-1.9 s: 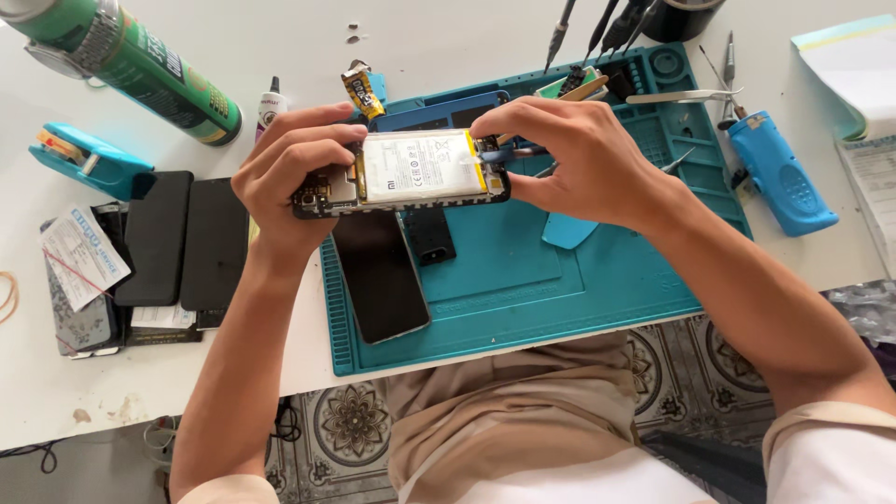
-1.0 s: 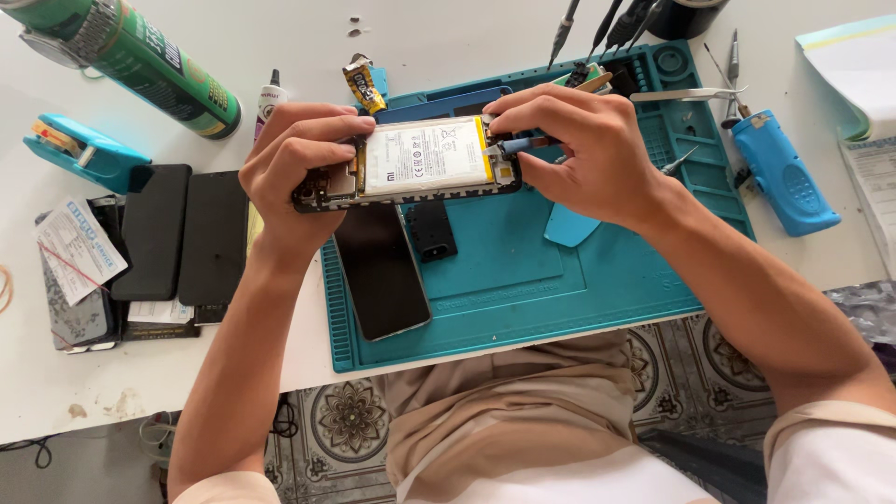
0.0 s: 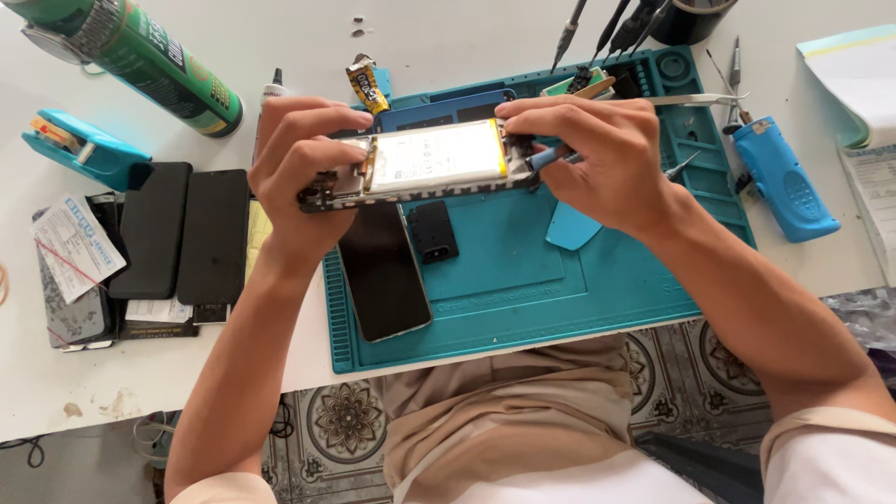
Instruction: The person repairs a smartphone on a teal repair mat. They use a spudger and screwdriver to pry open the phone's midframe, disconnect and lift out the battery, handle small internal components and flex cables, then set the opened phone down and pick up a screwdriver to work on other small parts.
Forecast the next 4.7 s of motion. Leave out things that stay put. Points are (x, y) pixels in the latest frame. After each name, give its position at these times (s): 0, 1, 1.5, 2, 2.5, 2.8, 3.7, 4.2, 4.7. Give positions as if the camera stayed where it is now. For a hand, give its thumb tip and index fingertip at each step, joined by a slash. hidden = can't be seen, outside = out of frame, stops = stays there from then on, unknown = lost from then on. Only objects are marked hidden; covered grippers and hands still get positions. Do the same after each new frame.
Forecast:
opened smartphone with exposed battery: (419, 162) (415, 167) (428, 159) (436, 164) (438, 162) (443, 170) (440, 176) (385, 179) (349, 155)
blue-handled spudger: (545, 158) (532, 167) (539, 154) (548, 144) (542, 134) (548, 133) (529, 148) (470, 186) (601, 124)
left hand: (376, 142)/(357, 149) (373, 140)/(351, 143) (383, 143)/(370, 147) (397, 159)/(367, 166) (406, 168)/(375, 164) (414, 185)/(379, 183) (413, 168)/(375, 143) (376, 166)/(402, 108) (248, 137)/(383, 104)
right hand: (544, 148)/(518, 124) (536, 151)/(518, 133) (553, 141)/(517, 127) (540, 142)/(520, 125) (527, 135)/(517, 123) (537, 134)/(520, 125) (491, 165)/(522, 142) (468, 216)/(477, 183) (590, 165)/(612, 141)

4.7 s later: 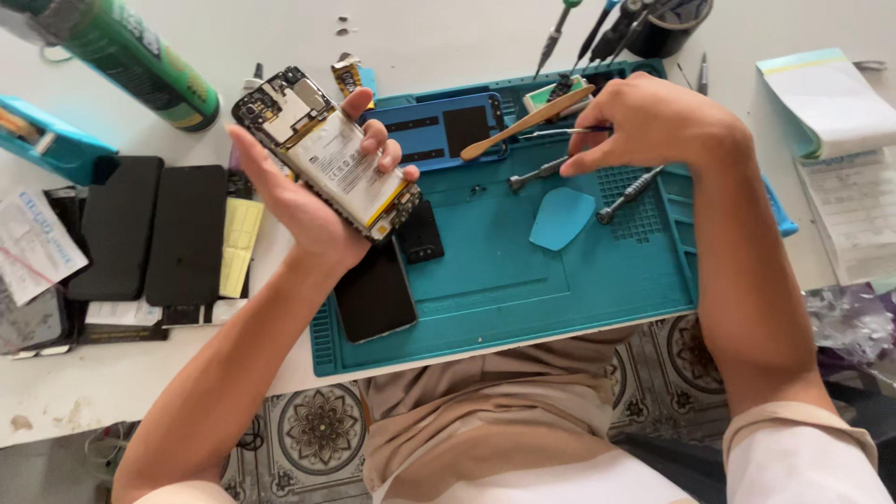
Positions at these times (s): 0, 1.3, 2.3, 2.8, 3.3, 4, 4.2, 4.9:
opened smartphone with exposed battery: (328, 154) (279, 136) (300, 134) (286, 134) (266, 128) (257, 126) (238, 120) (264, 121)
blue-handled spudger: (577, 132) (442, 208) (426, 163) (418, 164) (437, 217) (470, 146) (480, 134) (447, 165)
blue phone back cover: (437, 133) (437, 133) (437, 133) (437, 133) (437, 133) (424, 117) (428, 107) (437, 104)
black rectangular cover plate: (420, 232) (425, 215) (435, 307) stops
left hand: (220, 131)/(363, 103) (168, 107)/(305, 70) (172, 98)/(347, 51) (163, 93)/(330, 50) (135, 92)/(303, 41) (123, 97)/(289, 45) (96, 99)/(260, 34) (134, 80)/(299, 23)
right hand: (566, 171)/(587, 148) (454, 208)/(447, 201) (429, 160)/(418, 151) (427, 152)/(429, 145) (449, 211)/(446, 200) (483, 125)/(480, 122) (486, 112)/(489, 106) (441, 148)/(431, 131)

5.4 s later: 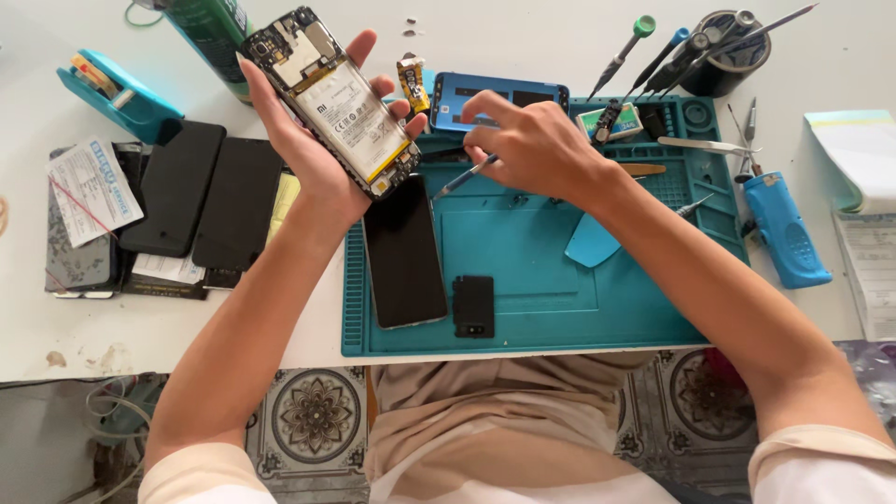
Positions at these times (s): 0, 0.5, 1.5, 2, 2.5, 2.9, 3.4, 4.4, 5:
opened smartphone with exposed battery: (332, 102) (355, 122) (293, 98) (297, 101) (299, 99) (310, 105) (350, 120) (415, 160) (408, 156)
blue-handled spudger: (468, 175) (540, 123) (616, 67) (613, 77) (610, 87) (617, 109) (504, 154) (445, 241) (431, 254)
black and silver speaker module: (445, 155) (472, 157) (566, 113) (563, 280) (565, 289) stops
small black cover with white label: (608, 120) (608, 120) (608, 120) (608, 120) (608, 120) (557, 150) (493, 188) hidden (442, 236)
left hand: (217, 47)/(372, 11) (264, 79)/(381, 41) (171, 68)/(314, 22) (183, 75)/(325, 66) (182, 70)/(327, 64) (199, 71)/(336, 69) (250, 88)/(382, 53) (343, 111)/(467, 111) (330, 110)/(455, 104)
right hand: (469, 152)/(468, 143) (501, 141)/(505, 147) (596, 91)/(584, 78) (533, 264)/(508, 255) (602, 105)/(606, 92) (591, 127)/(595, 105) (494, 191)/(486, 169) (457, 246)/(445, 232) (457, 254)/(443, 236)

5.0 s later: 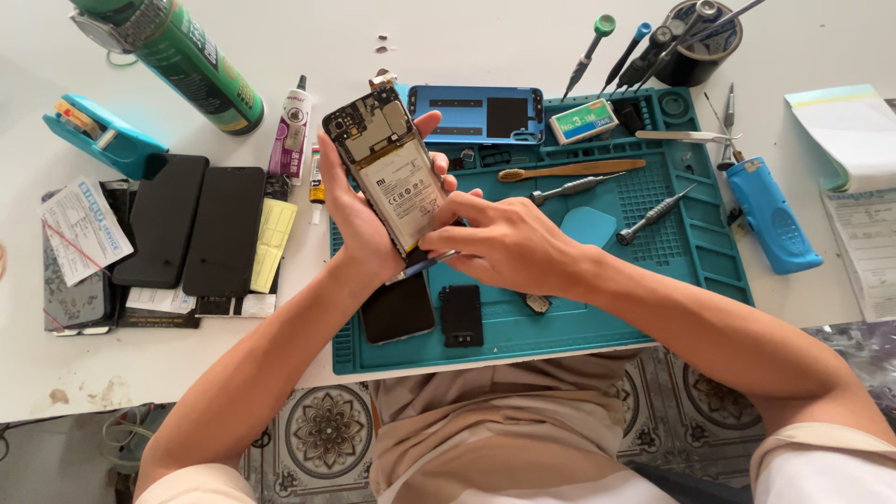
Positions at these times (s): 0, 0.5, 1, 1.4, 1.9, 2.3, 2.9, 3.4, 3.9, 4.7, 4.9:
opened smartphone with exposed battery: (392, 172) (390, 172) (386, 170) (386, 171) (388, 174) (378, 168) (382, 171) (381, 163) (392, 148) (388, 160) (389, 153)
blue-handled spudger: (423, 266) (418, 280) (415, 272) (413, 274) (416, 286) (415, 279) (436, 287) (439, 285) (519, 145) (499, 165) (494, 162)
small black cover with white label: (427, 249) (440, 238) (436, 236) (436, 237) (439, 242) (427, 238) (424, 240) (418, 236) (469, 178) (470, 193) (462, 197)
left hand: (312, 135)/(435, 117) (305, 136)/(430, 113) (298, 134)/(423, 109) (300, 135)/(424, 108) (303, 137)/(429, 113) (292, 136)/(413, 107) (285, 136)/(412, 111) (332, 124)/(421, 110) (447, 184)/(405, 89) (463, 197)/(456, 151) (453, 186)/(442, 130)
right hand: (448, 264)/(433, 248) (446, 262)/(419, 252) (450, 253)/(412, 247) (458, 256)/(416, 249) (459, 262)/(417, 259) (458, 254)/(404, 250) (456, 257)/(419, 250) (452, 246)/(424, 231) (504, 148)/(501, 130) (478, 174)/(503, 186) (478, 171)/(496, 178)

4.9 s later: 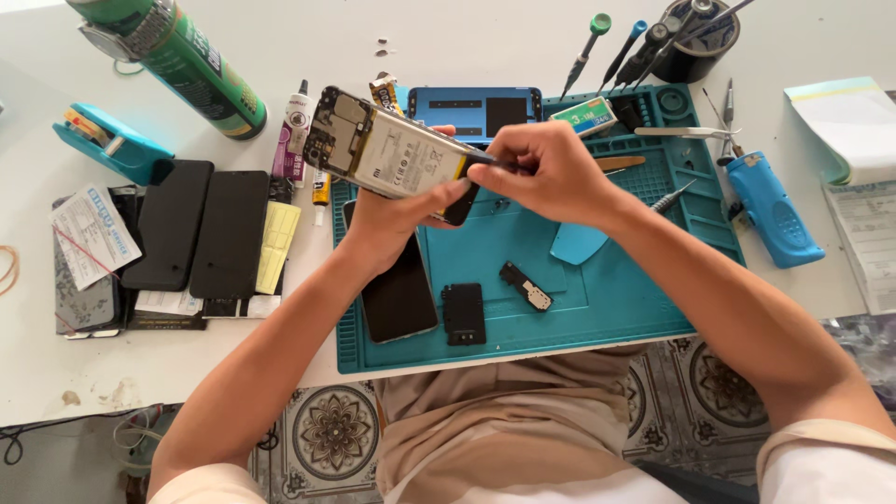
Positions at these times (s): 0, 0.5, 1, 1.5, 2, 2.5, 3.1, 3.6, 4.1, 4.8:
opened smartphone with exposed battery: (391, 155) (348, 138) (361, 149) (389, 160) (414, 171) (423, 190) (421, 185) (439, 200) (444, 201) (449, 209)
blue-handled spudger: (496, 162) (542, 156) (608, 153) stops
small black cover with white label: (463, 197) (422, 145) (421, 199) (416, 231) (440, 244) (445, 261) (446, 256) (448, 271) (453, 272) (457, 279)
wooden toothbrush: (616, 162) (616, 162) (616, 162) (616, 162) (616, 162) (616, 162) (552, 137) (561, 143) (574, 149) (574, 149)
silver precision screwdriver: (577, 184) (577, 184) (561, 189) (561, 208) (545, 208) (550, 210) (567, 206) stops
left hand: (455, 187)/(443, 132) (397, 145)/(380, 98) (336, 119)/(400, 116) (334, 117)/(418, 112) (360, 131)/(441, 124) (403, 141)/(453, 152) (411, 140)/(445, 148) (451, 175)/(435, 143) (464, 188)/(465, 139) (471, 201)/(476, 193)
right hand: (479, 172)/(498, 179) (542, 169)/(549, 160) (564, 210)/(556, 182) (582, 218)/(569, 199) (567, 188)/(572, 192) (547, 201)/(549, 185) (532, 140)/(522, 132) (547, 106)/(550, 90) (510, 146)/(513, 116) (489, 186)/(484, 180)

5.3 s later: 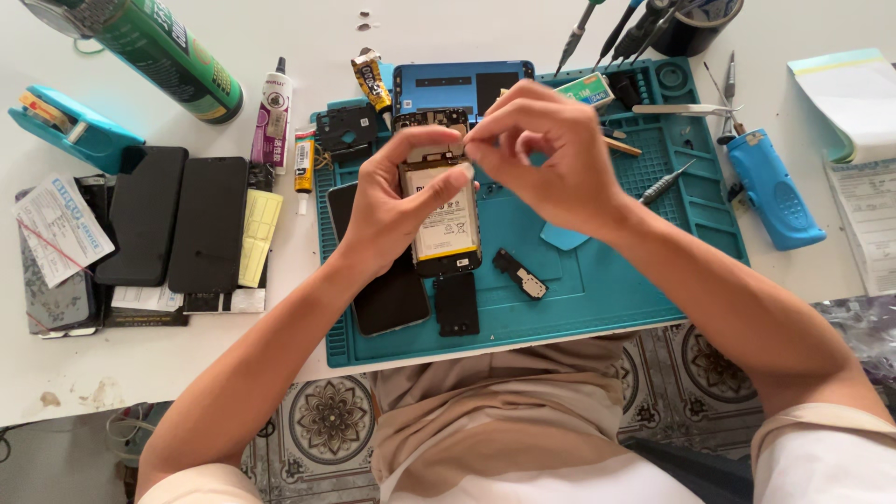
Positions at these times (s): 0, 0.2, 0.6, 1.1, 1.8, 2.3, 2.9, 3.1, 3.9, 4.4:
opened smartphone with exposed battery: (438, 192) (437, 190) (401, 165) (376, 147) (394, 154) (398, 153) (425, 187) (431, 192) (403, 163) (394, 160)
small black cover with white label: (448, 263) (449, 261) (434, 235) (406, 211) (426, 216) (433, 242) stops
left hand: (459, 175)/(458, 147) (438, 154)/(445, 134) (381, 125)/(325, 85) (341, 105)/(300, 75) (365, 114)/(341, 80) (377, 113)/(351, 78) (422, 142)/(392, 87) (422, 140)/(419, 103) (409, 129)/(345, 57) (403, 123)/(348, 60)
right hand: (476, 149)/(471, 144) (505, 119)/(503, 107) (456, 207)/(451, 198) (450, 210)/(440, 198) (459, 183)/(459, 180) (474, 177)/(471, 174) (486, 145)/(483, 141) (489, 136)/(490, 131) (462, 213)/(448, 203) (470, 210)/(452, 203)

